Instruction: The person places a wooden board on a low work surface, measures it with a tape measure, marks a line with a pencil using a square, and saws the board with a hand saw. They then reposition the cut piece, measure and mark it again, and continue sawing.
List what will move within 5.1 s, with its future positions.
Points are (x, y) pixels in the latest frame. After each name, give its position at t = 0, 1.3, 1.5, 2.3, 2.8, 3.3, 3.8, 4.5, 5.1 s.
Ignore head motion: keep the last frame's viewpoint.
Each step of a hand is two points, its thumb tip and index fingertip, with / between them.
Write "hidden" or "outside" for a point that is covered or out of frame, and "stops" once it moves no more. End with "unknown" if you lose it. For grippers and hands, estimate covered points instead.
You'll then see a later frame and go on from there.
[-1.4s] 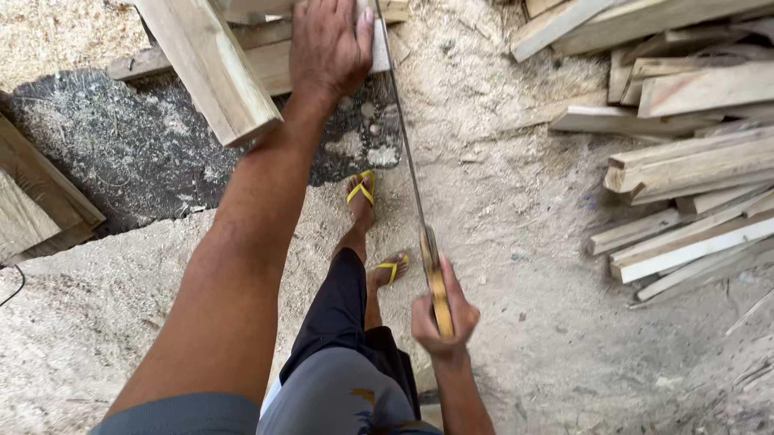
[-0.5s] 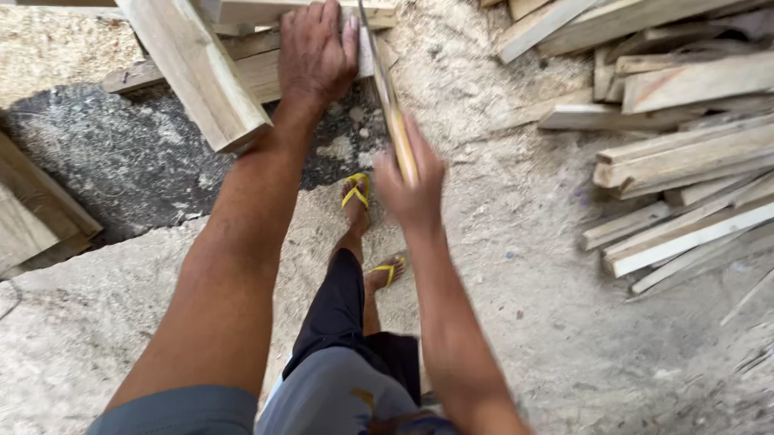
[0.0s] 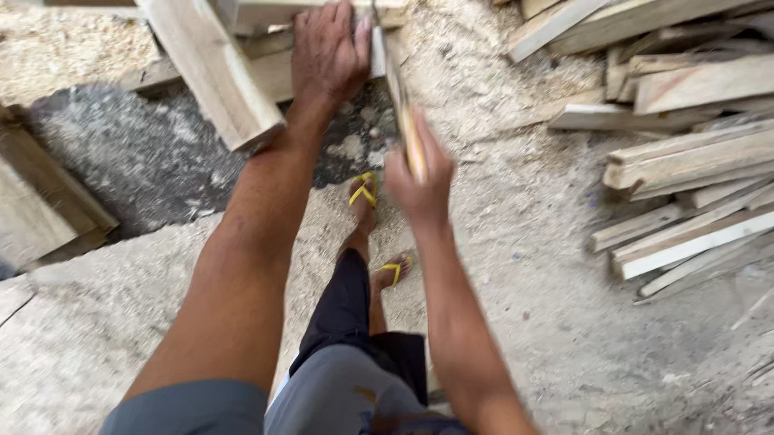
hand saw with wooden handle: (397, 85) (409, 137) (405, 111) (434, 138) (434, 135) (420, 244) (272, 210) (125, 24) (79, 2)
short pale wooden board: (302, 69) (310, 67) (303, 69) (291, 73) (288, 81) (251, 249) (68, 359) outside outside
left hand: (366, 24)/(352, 19) (372, 27)/(362, 29) (374, 20)/(358, 15) (366, 17)/(353, 14) (327, 105)/(299, 44) (290, 233)/(258, 201) (135, 287)/(93, 288) (55, 229)/(17, 208) (60, 173)/(7, 137)
right hand: (404, 168)/(419, 127) (422, 220)/(439, 185) (412, 196)/(426, 170) (444, 240)/(461, 205) (439, 242)/(461, 206) (430, 343)/(439, 314) (310, 329)/(284, 310) (183, 167)/(121, 139) (77, 116)/(56, 96)

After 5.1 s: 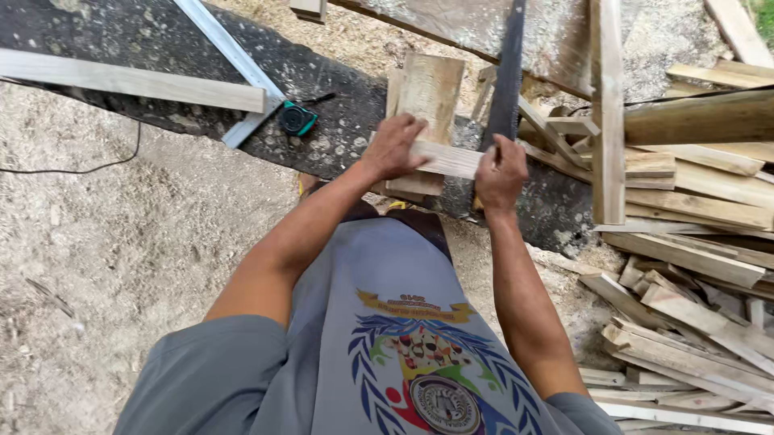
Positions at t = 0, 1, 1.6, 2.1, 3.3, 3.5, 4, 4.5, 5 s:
hand saw with wooden handle: (505, 97) (505, 125) stops
teal and black tape measure: (296, 118) (296, 118) (296, 118) (322, 140) (343, 136) (343, 136) (346, 133) (353, 138) (354, 138)
yellow pencil: hidden hidden outside (369, 16) (501, 176) (501, 176) (431, 152) (397, 162) (395, 162)
left hand: (424, 158)/(420, 125) (298, 35)/(296, 23) (319, 82)/(314, 69) (323, 157)/(329, 141) (359, 141)/(336, 131) (358, 141)/(336, 131) (363, 142)/(341, 129) (372, 150)/(352, 134) (372, 150)/(351, 135)
right hand: (491, 152)/(494, 139) outside outside (371, 18)/(370, 3) (493, 162)/(496, 162) (491, 161)/(492, 165) (445, 150)/(434, 152) (388, 159)/(396, 158) (386, 158)/(394, 158)

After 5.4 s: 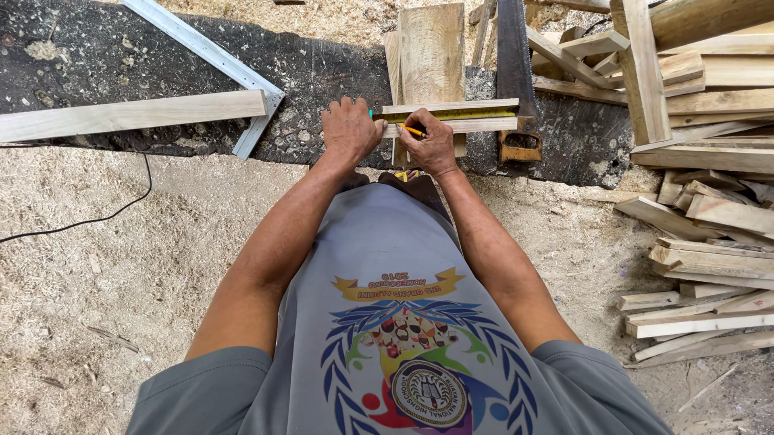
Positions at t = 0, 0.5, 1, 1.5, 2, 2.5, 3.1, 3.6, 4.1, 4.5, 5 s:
short pale wooden board: (450, 118) (450, 118) (450, 118) (450, 118) (449, 116) (444, 111) (429, 95) stops
teal and black tape measure: (365, 115) (366, 114) (365, 113) (366, 114) (358, 101) (334, 100) (322, 117) stops
yellow pencil: (412, 130) (414, 128) (412, 128) (404, 127) hidden hidden hidden hidden hidden (480, 127) (476, 125)
small dark-handled try square: hidden hidden hidden hidden hidden hidden outside outside (368, 38) (441, 83) (438, 83)
left hand: (385, 124)/(360, 112) (384, 124)/(361, 113) (383, 123)/(360, 111) (383, 123)/(359, 113) (376, 99)/(353, 96) (350, 107)/(331, 94) outside outside (371, 80)/(360, 70) (447, 140)/(448, 111) (443, 137)/(459, 73)
right hand: (402, 128)/(410, 126) (403, 128)/(410, 126) (400, 126)/(410, 124) (396, 128)/(403, 122) (442, 118)/(438, 119) (435, 112)/(458, 97) (437, 102)/(468, 109) (359, 61)/(358, 52) (416, 69)/(404, 75) (458, 122)/(457, 124) (455, 119)/(454, 123)

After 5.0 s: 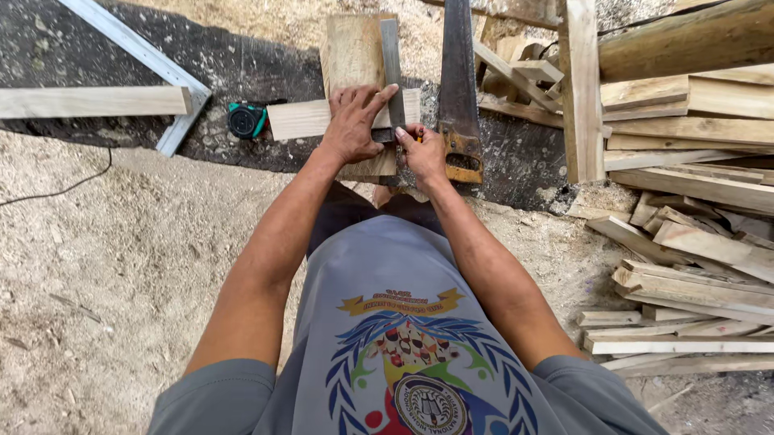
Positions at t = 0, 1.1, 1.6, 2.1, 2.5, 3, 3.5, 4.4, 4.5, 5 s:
right hand: (398, 130)/(398, 134) (400, 140)/(399, 143) (400, 141)/(400, 143) (435, 121)/(426, 127) (416, 124)/(415, 115) (415, 123)/(413, 115) (415, 124)/(414, 115) (416, 122)/(414, 116) (416, 123)/(413, 116) (414, 117)/(413, 108)

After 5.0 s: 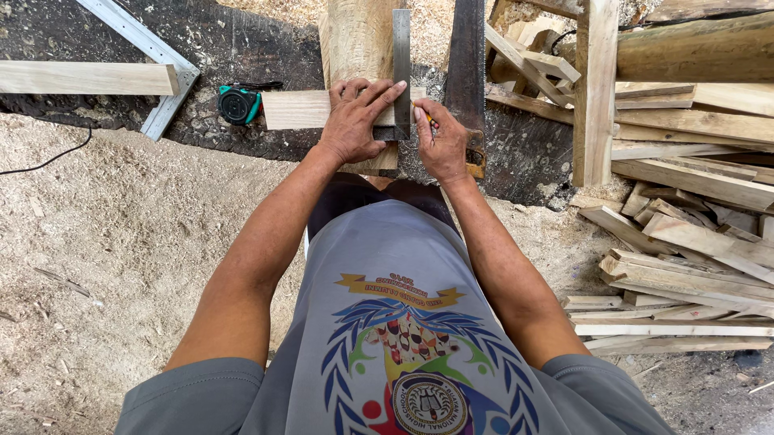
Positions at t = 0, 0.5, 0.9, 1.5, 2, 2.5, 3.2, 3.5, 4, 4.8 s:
short pale wooden board: (345, 109) (345, 109) (345, 109) (345, 109) (353, 102) (363, 107) (353, 81) (350, 88) (347, 96) (345, 94)
yellow pencil: (428, 118) (424, 105) (419, 162) (386, 148) (255, 91) (353, 80) (418, 89) (442, 92) (445, 113) (423, 137)
small dark-handled try square: (402, 80) (402, 80) (401, 79) (351, 64) (198, 58) (172, 16) (401, 75) (395, 115) (402, 132) (402, 133)
left hand: (383, 148)/(402, 83) (384, 147)/(403, 83) (384, 144)/(405, 82) (345, 129)/(337, 113) (221, 119)/(210, 100) (232, 97)/(211, 79) (363, 65)/(359, 72) (382, 63)/(370, 69) (399, 102)/(403, 73) (407, 116)/(414, 70)
right hand: (417, 111)/(417, 100) (414, 100)/(415, 86) (413, 154)/(414, 149) (380, 153)/(379, 145) (263, 104)/(272, 97) (360, 98)/(360, 81) (434, 88)/(429, 98) (429, 81)/(423, 84) (442, 101)/(429, 108) (417, 136)/(422, 119)

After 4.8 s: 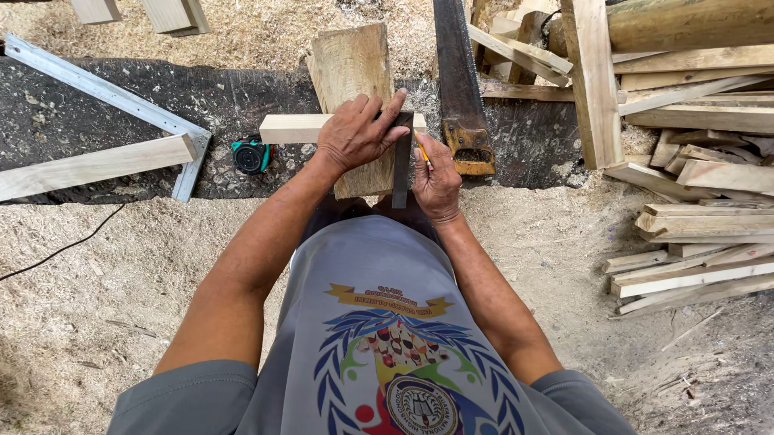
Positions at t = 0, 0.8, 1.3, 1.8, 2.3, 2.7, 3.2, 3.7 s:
hand saw with wooden handle: (458, 77) (458, 77) (458, 77) (458, 77) (458, 77) (458, 77) (458, 65) (484, 150)
short pale wooden board: (342, 128) (342, 127) (343, 127) (345, 121) (345, 121) (345, 121) (343, 133) (383, 172)
yellow pencil: (423, 152) (419, 164) (419, 158) (422, 163) (352, 159) (309, 156) (309, 156) hidden
small dark-handled try square: (403, 152) (401, 152) (403, 151) (386, 136) (238, 128) (252, 133) stops
left hand: (405, 133)/(402, 88) (403, 129)/(404, 88) (403, 126)/(403, 87) (374, 103)/(364, 80) (203, 126)/(201, 130) (265, 128)/(228, 108) (359, 141)/(359, 105) (405, 178)/(411, 146)
right hand: (418, 151)/(420, 133) (411, 155)/(414, 136) (411, 154)/(415, 133) (411, 157)/(413, 150) (312, 152)/(328, 152) (405, 151)/(415, 156) (447, 162)/(466, 141) (496, 220)/(497, 217)

